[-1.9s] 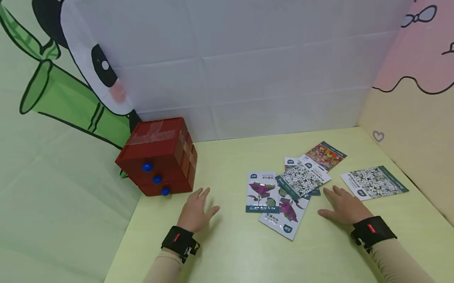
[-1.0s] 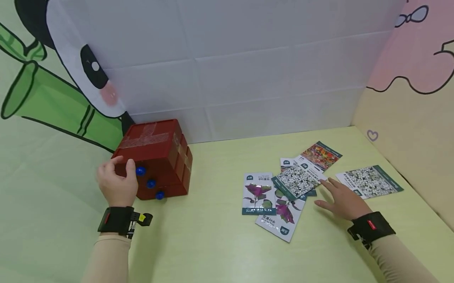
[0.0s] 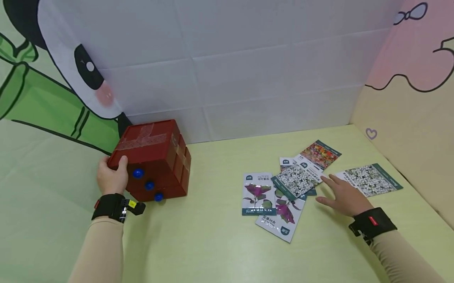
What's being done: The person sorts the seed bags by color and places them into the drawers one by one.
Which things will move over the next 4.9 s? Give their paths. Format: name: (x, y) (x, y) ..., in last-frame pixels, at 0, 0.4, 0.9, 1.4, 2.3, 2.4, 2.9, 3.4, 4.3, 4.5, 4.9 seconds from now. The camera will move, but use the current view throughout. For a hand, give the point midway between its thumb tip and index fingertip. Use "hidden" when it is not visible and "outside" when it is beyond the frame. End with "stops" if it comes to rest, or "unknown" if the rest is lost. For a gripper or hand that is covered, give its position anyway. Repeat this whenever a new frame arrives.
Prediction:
red three-drawer box: (152, 158) (153, 158) (161, 156) (178, 153) (200, 150) (201, 149) (208, 147) (211, 144) (214, 142) stops
left hand: (109, 156) (111, 156) (122, 153) (143, 147) (177, 138) (179, 138) (187, 136) (190, 133) (194, 130) stops
right hand: (312, 188) (312, 188) (311, 187) (309, 185) (303, 181) (299, 180) (276, 167) (234, 135) (213, 126) stops

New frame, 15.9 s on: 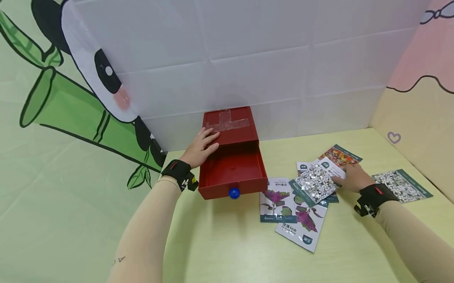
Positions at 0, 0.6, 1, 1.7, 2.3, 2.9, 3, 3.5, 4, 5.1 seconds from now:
white-flower seed packet: (317, 182) (322, 169) (320, 161) (318, 151) (313, 135) (300, 128) (296, 129) (277, 138) (266, 145) (249, 158)
right hand: (331, 176) (337, 157) (338, 152) (338, 142) (334, 123) (318, 117) (314, 118) (292, 126) (278, 133) (263, 150)

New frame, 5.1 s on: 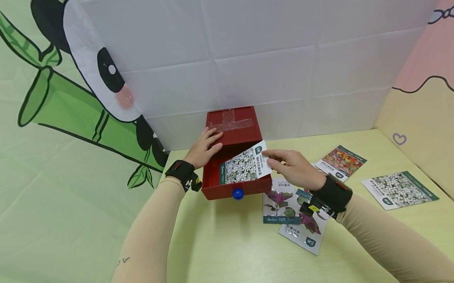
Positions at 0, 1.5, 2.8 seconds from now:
white-flower seed packet: (245, 165) (237, 169) (237, 172)
right hand: (258, 158) (248, 173) (362, 162)

